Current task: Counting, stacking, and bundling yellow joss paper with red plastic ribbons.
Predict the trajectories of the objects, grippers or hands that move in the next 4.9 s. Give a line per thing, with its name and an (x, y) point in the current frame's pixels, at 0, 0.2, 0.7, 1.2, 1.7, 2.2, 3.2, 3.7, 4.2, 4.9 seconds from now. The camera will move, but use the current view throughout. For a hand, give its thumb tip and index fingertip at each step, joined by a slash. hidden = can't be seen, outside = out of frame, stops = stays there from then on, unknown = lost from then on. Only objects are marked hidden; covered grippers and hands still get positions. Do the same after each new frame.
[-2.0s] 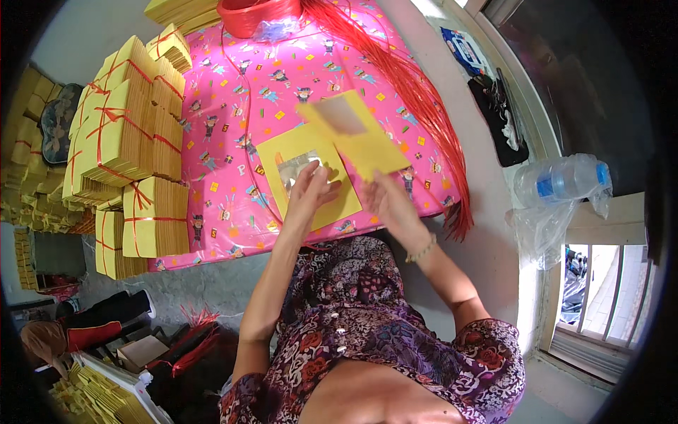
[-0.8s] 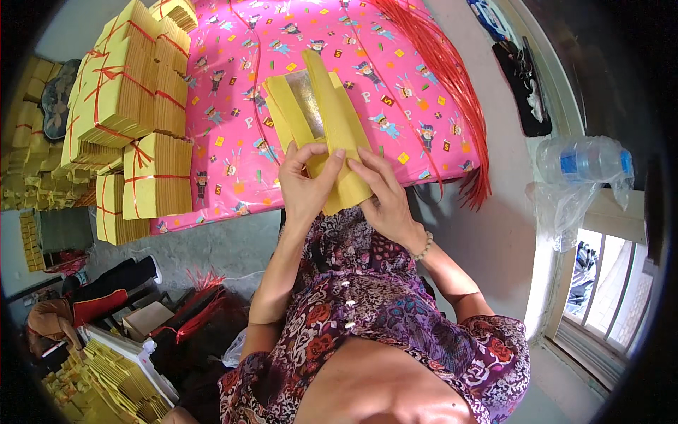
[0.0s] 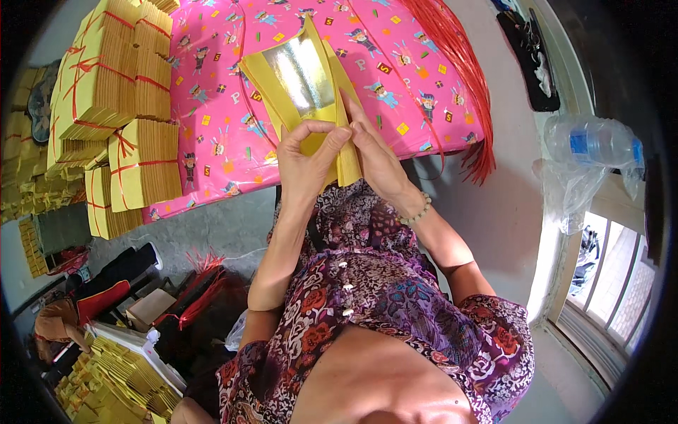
yellow joss paper stack with silver foil: (312, 106) (312, 101) (316, 95) (318, 93) (320, 92) (325, 91) (328, 91) (327, 88) (330, 87) (330, 80)
left hand: (345, 130)/(338, 133) (352, 126)/(339, 128) (355, 118)/(336, 121) (352, 110)/(336, 117) (354, 105)/(335, 113) (356, 105)/(338, 113) (358, 104)/(339, 112) (353, 96)/(338, 107) (364, 95)/(339, 109) (359, 91)/(337, 102)
right hand: (358, 121)/(342, 94) (353, 119)/(335, 98) (363, 113)/(337, 99) (363, 110)/(334, 105) (360, 109)/(331, 103) (365, 109)/(340, 105) (370, 105)/(343, 105) (367, 97)/(345, 97) (359, 110)/(339, 97) (364, 106)/(340, 92)

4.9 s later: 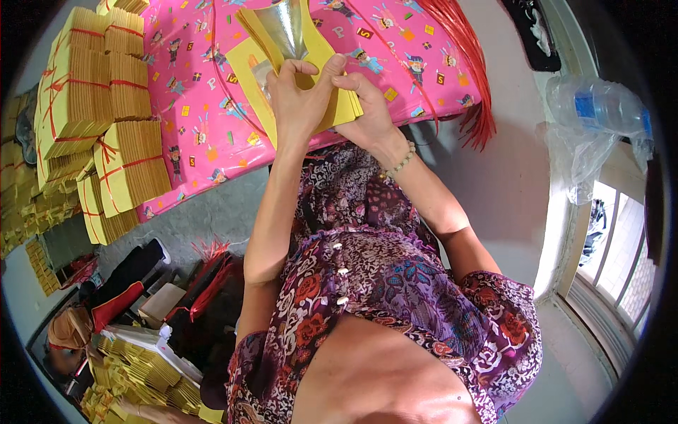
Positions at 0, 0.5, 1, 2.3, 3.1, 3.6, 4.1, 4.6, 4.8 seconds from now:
yellow joss paper stack with silver foil: (299, 55) (199, 19) (195, 66) (165, 44) (245, 77) (241, 75) (202, 89) (227, 81) (264, 59)
yellow joss paper stack with handwriting and orange mark: (261, 83) (261, 83) (261, 83) (261, 83) (319, 76) (275, 69) (223, 68) (283, 60) (282, 107)
left hand: (334, 63)/(312, 78) (236, 84)/(159, 74) (233, 98)/(200, 77) (208, 92)/(201, 80) (238, 102)/(248, 94) (234, 110)/(249, 94) (214, 101)/(234, 77) (232, 106)/(246, 94) (245, 102)/(254, 89)
right hand: (339, 79)/(312, 67) (338, 55)/(321, 32) (324, 68)/(316, 43) (315, 74)/(314, 54) (345, 87)/(357, 77) (318, 109)/(313, 85) (286, 131)/(268, 105) (332, 87)/(342, 79) (353, 82)/(366, 67)

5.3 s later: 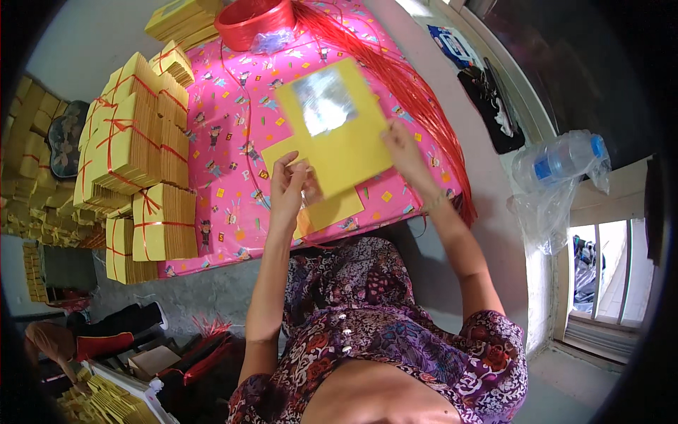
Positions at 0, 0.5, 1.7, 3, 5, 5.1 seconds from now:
yellow joss paper stack with silver foil: (337, 125) (394, 76) (387, 78) stops
yellow joss paper stack with handwriting and orange mark: (318, 196) (318, 196) (294, 173) (320, 215) (298, 173) (299, 171)
left hand: (300, 167)/(296, 156) (281, 209)/(271, 196) (278, 181)/(274, 168) (319, 213)/(323, 194) (287, 186)/(281, 170) (285, 187)/(280, 171)
right hand: (381, 132)/(379, 131) (424, 79)/(427, 77) (332, 167)/(323, 150) (334, 165)/(320, 155) (342, 214)/(329, 209) (341, 215)/(328, 208)

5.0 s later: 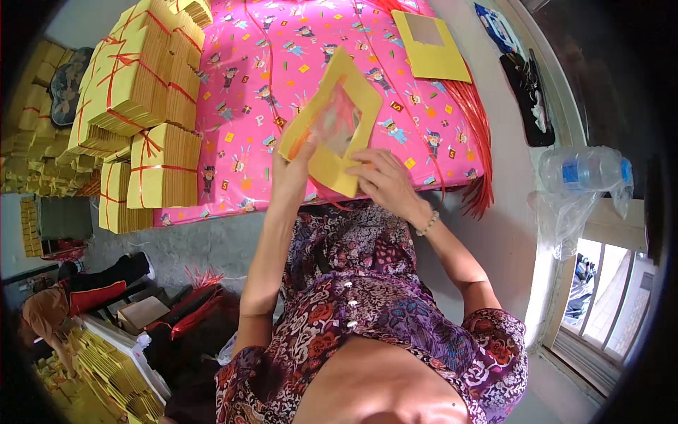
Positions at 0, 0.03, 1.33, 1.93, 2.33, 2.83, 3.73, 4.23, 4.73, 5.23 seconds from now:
yellow joss paper stack with handwriting and orange mark: (334, 122) (334, 120) (339, 142) (323, 128) (330, 129) (371, 175) (378, 189) (372, 190) (362, 190) (370, 194)
left hand: (316, 136)/(309, 118) (314, 136)/(308, 119) (305, 151)/(299, 149) (320, 158)/(278, 141) (325, 146)/(321, 129) (349, 161)/(351, 138) (354, 167)/(351, 135) (351, 165)/(350, 137) (347, 168)/(347, 146) (355, 170)/(356, 143)
right hand: (370, 176)/(358, 168) (369, 177)/(357, 168) (390, 120)/(403, 88) (366, 154)/(360, 139) (348, 185)/(345, 169) (357, 134)/(353, 114) (364, 135)/(354, 121) (368, 131)/(361, 123) (376, 142)/(363, 134) (383, 137)/(365, 114)

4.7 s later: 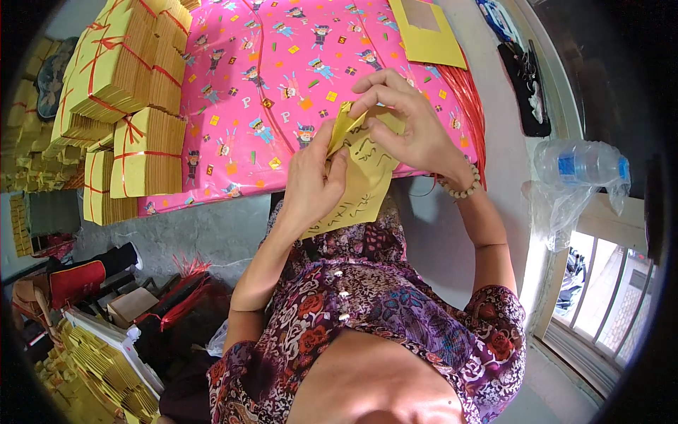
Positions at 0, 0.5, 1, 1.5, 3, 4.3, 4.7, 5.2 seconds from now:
yellow joss paper stack with handwriting and orange mark: (358, 175) (367, 180) (370, 178) (362, 179) (362, 192) (340, 140) (342, 129) (338, 119)
left hand: (342, 151)/(341, 127) (351, 153)/(352, 124) (351, 158)/(356, 137) (349, 157)/(353, 132) (344, 173)/(346, 145) (304, 113)/(302, 92) (318, 129)/(314, 105) (319, 125)/(305, 95)
right hand: (375, 123)/(361, 113) (384, 116)/(365, 91) (362, 120)/(368, 120) (370, 118)/(371, 107) (368, 123)/(369, 129) (369, 116)/(362, 100) (374, 105)/(368, 92) (364, 109)/(362, 92)

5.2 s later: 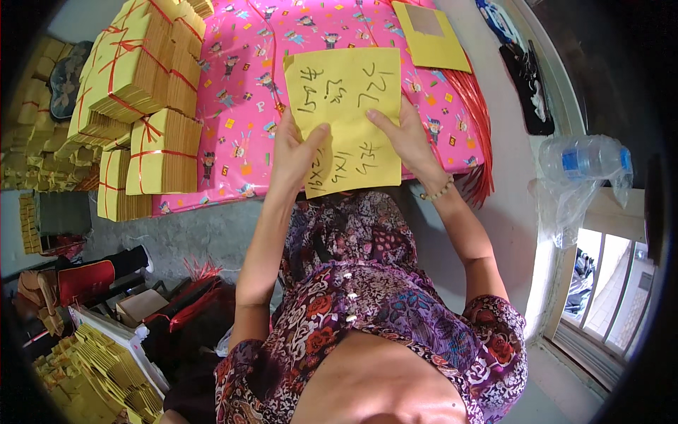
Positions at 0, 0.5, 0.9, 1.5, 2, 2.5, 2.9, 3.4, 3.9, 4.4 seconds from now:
yellow joss paper stack with handwriting and orange mark: (345, 121) (341, 119) (341, 102) (350, 84) (354, 160) (347, 144) (355, 136) (361, 147) (355, 145) (343, 111)
left hand: (327, 127)/(314, 98) (321, 126)/(310, 98) (309, 111)/(309, 95) (305, 96)/(309, 92) (328, 172)/(319, 150) (321, 163)/(321, 158) (324, 155)/(319, 147) (336, 168)/(326, 159) (325, 160)/(305, 140) (344, 151)/(302, 126)
right hand: (369, 111)/(368, 95) (371, 118)/(364, 99) (374, 111)/(367, 94) (383, 97)/(380, 88) (386, 160)/(375, 146) (371, 161)/(372, 164) (390, 128)/(391, 112) (374, 131)/(369, 127) (369, 133)/(377, 134) (359, 126)/(370, 118)

